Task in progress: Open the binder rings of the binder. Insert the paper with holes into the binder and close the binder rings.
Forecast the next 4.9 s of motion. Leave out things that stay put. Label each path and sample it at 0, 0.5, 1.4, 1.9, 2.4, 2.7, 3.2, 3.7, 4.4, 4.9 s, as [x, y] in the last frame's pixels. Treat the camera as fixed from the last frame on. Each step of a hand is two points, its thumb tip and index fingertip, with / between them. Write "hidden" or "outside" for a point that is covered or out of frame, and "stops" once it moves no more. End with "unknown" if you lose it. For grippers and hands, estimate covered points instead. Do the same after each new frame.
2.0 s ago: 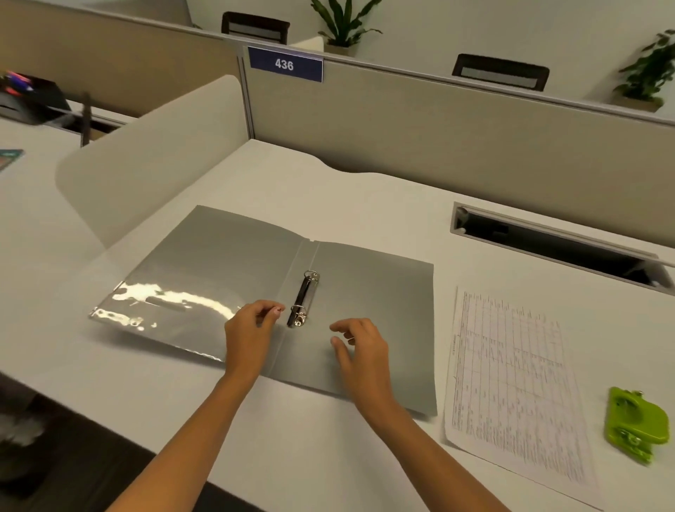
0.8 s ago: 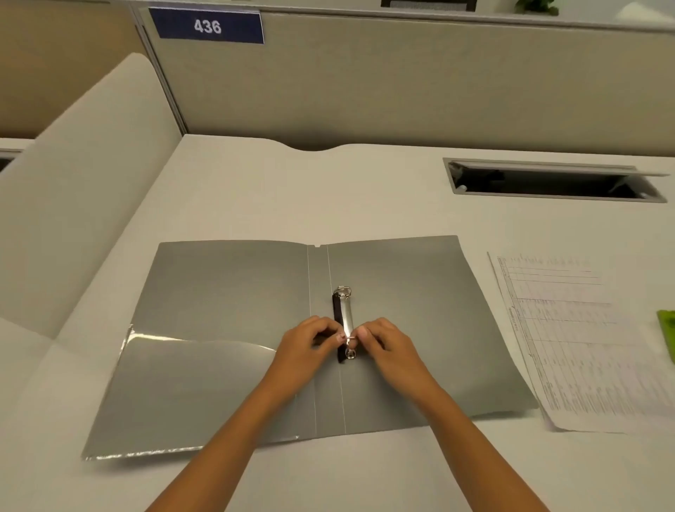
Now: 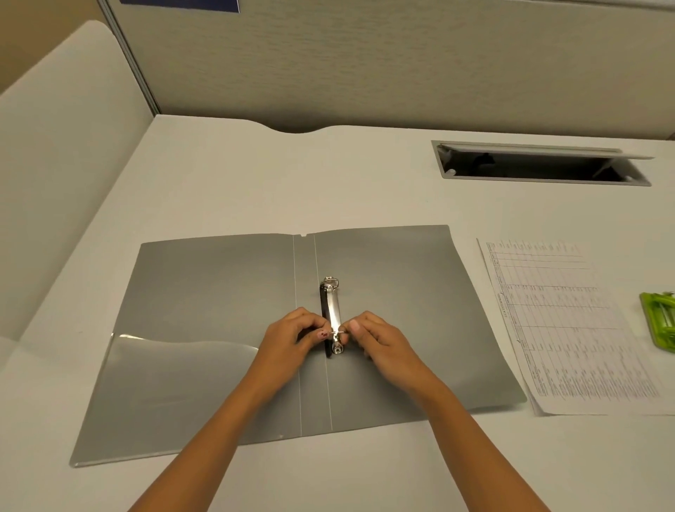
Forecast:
stack of printed punched paper: [561, 319] [561, 319] [561, 319] [561, 319] [561, 319] [561, 319] [566, 321] [581, 315] [550, 292] [503, 295]
left hand: [326, 331]/[333, 330] [324, 330]/[330, 328] [319, 332]/[326, 331] [338, 322]/[343, 316] [505, 357]/[503, 324] [564, 379]/[553, 333] [584, 381]/[552, 346] [566, 357]/[540, 327] [521, 304]/[514, 278] [421, 311]/[416, 296]
right hand: [349, 320]/[339, 342] [349, 318]/[342, 345] [357, 318]/[341, 333] [401, 316]/[391, 317] [595, 331]/[588, 321] [640, 348]/[657, 346] [608, 343]/[641, 350] [670, 331]/[662, 312] [630, 313]/[626, 301] [587, 313]/[581, 298]

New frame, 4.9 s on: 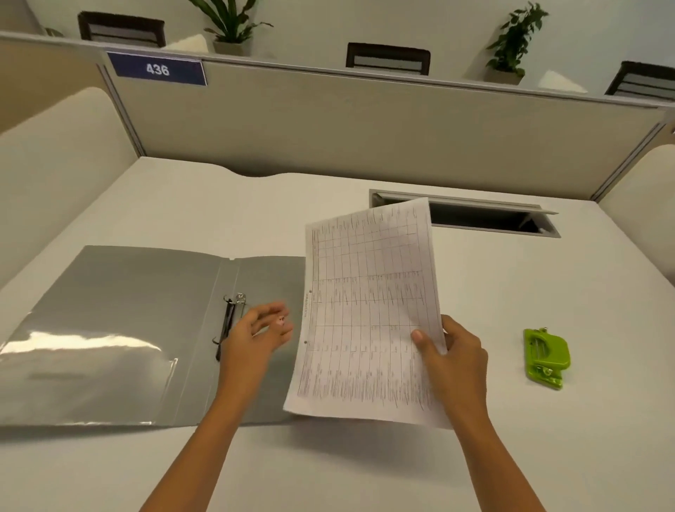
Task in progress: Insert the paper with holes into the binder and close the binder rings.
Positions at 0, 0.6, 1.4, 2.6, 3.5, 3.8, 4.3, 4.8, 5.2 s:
stack of printed punched paper: [369, 314] [291, 312] [289, 310] [282, 314] [285, 315] [286, 317] [286, 331] stops
left hand: [283, 318]/[284, 306] [215, 308]/[217, 308] [241, 300]/[243, 302] [221, 344]/[221, 353] [233, 350]/[236, 352] [238, 348]/[241, 351] [220, 347]/[215, 353] [231, 342]/[201, 313] [246, 340]/[208, 318]
right hand: [419, 329]/[419, 316] [332, 317]/[341, 302] [321, 310]/[335, 299] [322, 314]/[337, 300] [322, 310]/[336, 297] [323, 314]/[339, 301] [343, 341]/[360, 325] [243, 313]/[251, 288] [268, 321]/[287, 289]

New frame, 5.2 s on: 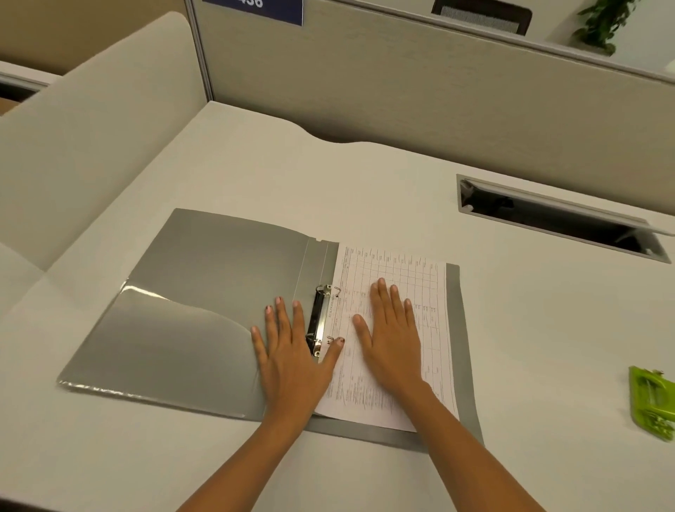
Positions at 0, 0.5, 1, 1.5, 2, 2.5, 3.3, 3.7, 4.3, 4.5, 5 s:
left hand: [340, 335]/[294, 301] [338, 331]/[292, 302] [336, 331]/[292, 302] [333, 331]/[297, 304] [328, 312]/[310, 301] [320, 313]/[327, 318] [334, 320]/[334, 286] [336, 354]/[337, 280] [334, 352]/[345, 282] [337, 352]/[345, 285] [351, 359]/[333, 279]
right hand: [360, 315]/[380, 283] [394, 322]/[417, 291] stops

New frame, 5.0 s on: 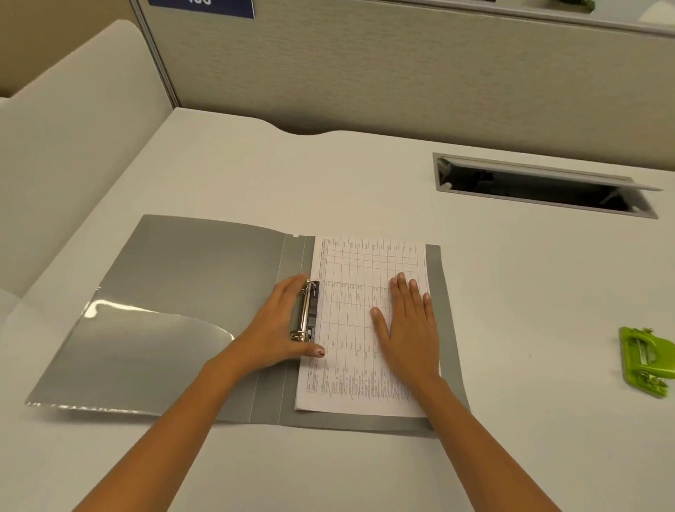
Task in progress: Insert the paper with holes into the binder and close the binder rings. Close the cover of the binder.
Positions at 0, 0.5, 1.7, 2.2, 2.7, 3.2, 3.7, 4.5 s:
grey ring binder: [283, 320] [280, 317] [279, 319] [277, 319] [278, 319] [274, 321] [266, 338] [266, 338]
left hand: [330, 352]/[308, 274] [309, 339]/[302, 274] [312, 344]/[302, 275] [314, 342]/[303, 277] [316, 342]/[305, 279] [326, 332]/[301, 274] [319, 313]/[299, 275] [321, 317]/[299, 277]
right hand: [378, 309]/[398, 278] [302, 319]/[316, 277] [312, 337]/[321, 304] [303, 348]/[315, 295] [303, 346]/[316, 295] [349, 335]/[355, 306] [406, 374]/[445, 361] [406, 369]/[440, 362]

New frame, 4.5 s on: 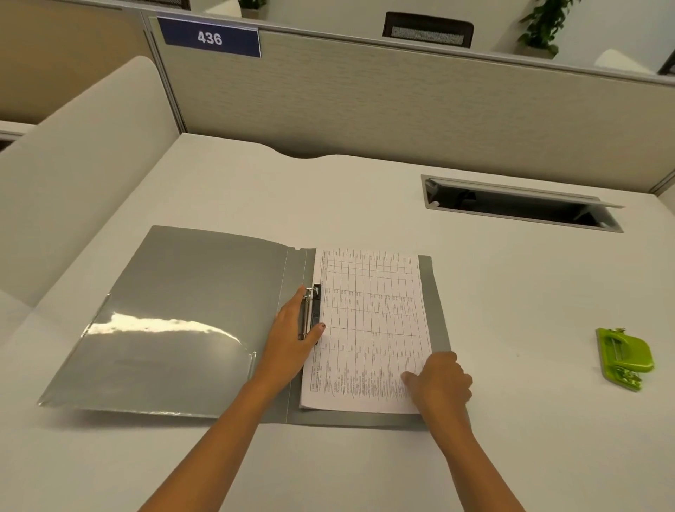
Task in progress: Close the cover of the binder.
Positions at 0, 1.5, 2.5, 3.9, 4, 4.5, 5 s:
stack of printed punched paper: [367, 326] [356, 321] [377, 328] [319, 323] [320, 323] [321, 323] [316, 316]
left hand: [324, 322]/[303, 285] [384, 321]/[385, 317] [383, 315]/[396, 310] [227, 277]/[230, 285] [228, 277]/[231, 286] [227, 290]/[232, 296] [293, 294]/[307, 279]
right hand: [405, 370]/[436, 363] [366, 353]/[388, 310] [412, 333]/[420, 320] [401, 376]/[434, 364] [402, 378]/[434, 362] [407, 379]/[436, 357] [337, 343]/[336, 302]

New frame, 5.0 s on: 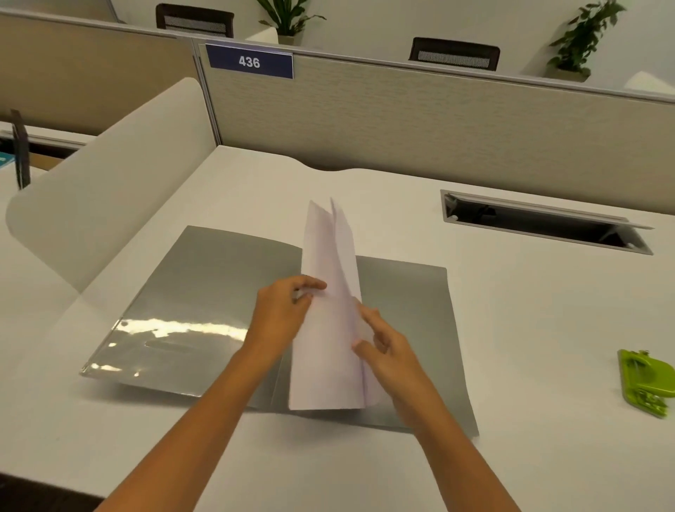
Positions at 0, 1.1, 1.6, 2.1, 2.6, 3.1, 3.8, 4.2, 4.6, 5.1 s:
stack of printed punched paper: [330, 314] [335, 316] [326, 321] [327, 313] [284, 312] [279, 312] [317, 308] [378, 332] stops
left hand: [309, 291]/[323, 278] [280, 270]/[287, 276] [228, 281]/[230, 284] [245, 288]/[241, 286] [264, 254]/[275, 263] [262, 274]/[250, 277] [279, 245]/[281, 241] [319, 308]/[322, 284] [320, 313]/[319, 284] [270, 331]/[242, 300]
right hand: [348, 338]/[349, 300] [380, 335]/[394, 312] [423, 345]/[416, 332] [384, 306]/[376, 298] [292, 300]/[284, 287] [325, 308]/[329, 290] [348, 320]/[338, 312] [426, 296]/[402, 305] [423, 326]/[424, 332] [365, 333]/[380, 304]

